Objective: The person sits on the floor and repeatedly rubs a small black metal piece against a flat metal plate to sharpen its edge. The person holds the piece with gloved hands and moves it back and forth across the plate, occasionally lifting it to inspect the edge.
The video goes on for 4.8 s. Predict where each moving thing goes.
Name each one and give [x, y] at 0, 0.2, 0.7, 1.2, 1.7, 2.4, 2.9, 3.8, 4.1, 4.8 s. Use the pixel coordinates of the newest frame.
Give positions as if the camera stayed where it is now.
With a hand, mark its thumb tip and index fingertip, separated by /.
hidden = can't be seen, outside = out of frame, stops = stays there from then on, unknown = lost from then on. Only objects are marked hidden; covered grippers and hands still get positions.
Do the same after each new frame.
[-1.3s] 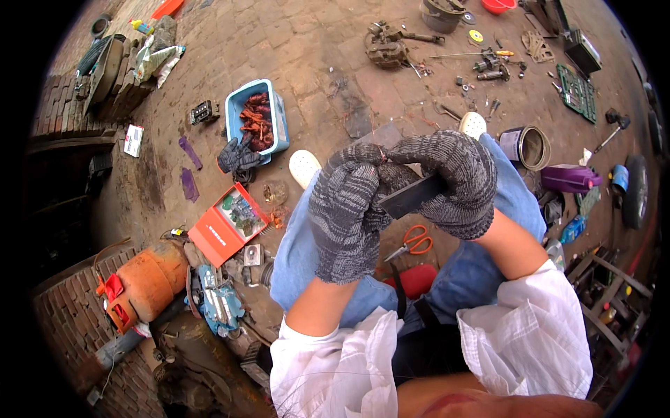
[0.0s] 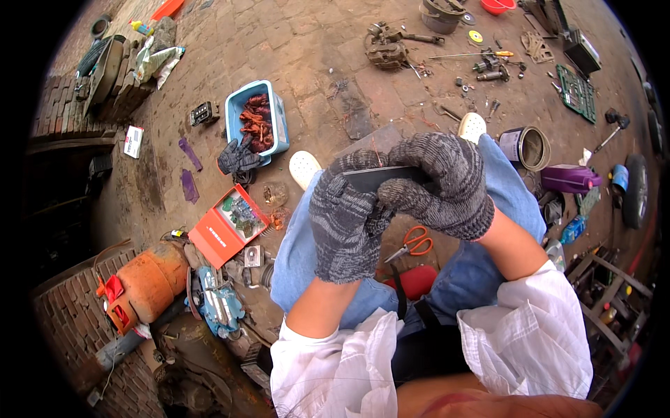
flat black metal piece: [383, 178] [382, 177] [381, 176] [379, 175] [383, 156] [441, 112] [417, 135] [377, 168] [374, 165] [374, 161]
thin copper wire: [379, 160] [377, 159] [376, 159] hidden hidden [402, 158] [394, 151] [381, 138] hidden hidden
left hand: [388, 202]/[381, 170] [388, 203]/[374, 168] [384, 192]/[371, 165] [376, 182]/[368, 166] [380, 193]/[377, 171] [393, 192]/[393, 171] [393, 189]/[385, 166] [386, 193]/[373, 166] [364, 183]/[363, 160] [371, 184]/[367, 158]
right hand: [388, 193]/[395, 159] [384, 197]/[396, 159] [383, 195]/[395, 162] [382, 192]/[393, 162] [389, 169]/[398, 153] [409, 139]/[406, 123] [404, 162]/[416, 135] [381, 183]/[393, 159] [379, 182]/[389, 162] [380, 178]/[385, 161]

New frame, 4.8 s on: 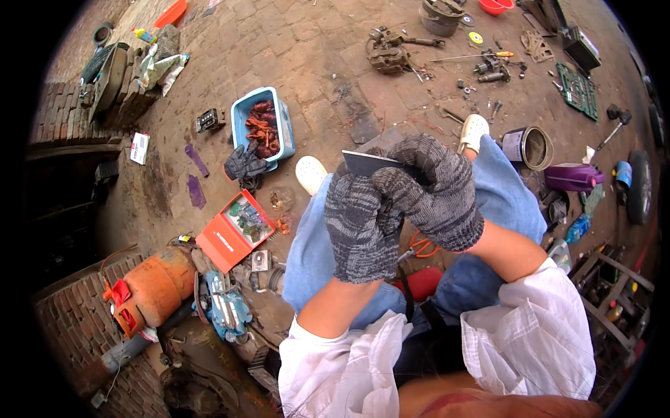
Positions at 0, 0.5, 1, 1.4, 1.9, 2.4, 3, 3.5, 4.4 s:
flat black metal piece: [377, 164] [379, 163] [382, 153] [409, 141] [387, 153] [388, 159] [382, 159] [389, 146] [447, 104]
left hand: [375, 186]/[371, 162] [373, 182]/[374, 167] [384, 185]/[383, 169] [389, 187]/[386, 170] [385, 183]/[377, 166] [393, 185]/[373, 164] [391, 183]/[378, 164] [393, 188]/[386, 166] [391, 173]/[392, 158]
right hand: [383, 181]/[388, 164] [387, 177]/[395, 162] [397, 169]/[382, 155] [409, 159]/[385, 142] [389, 171]/[393, 150] [391, 174]/[398, 156] [386, 176]/[390, 156] [397, 163]/[400, 144] [418, 128]/[416, 109]

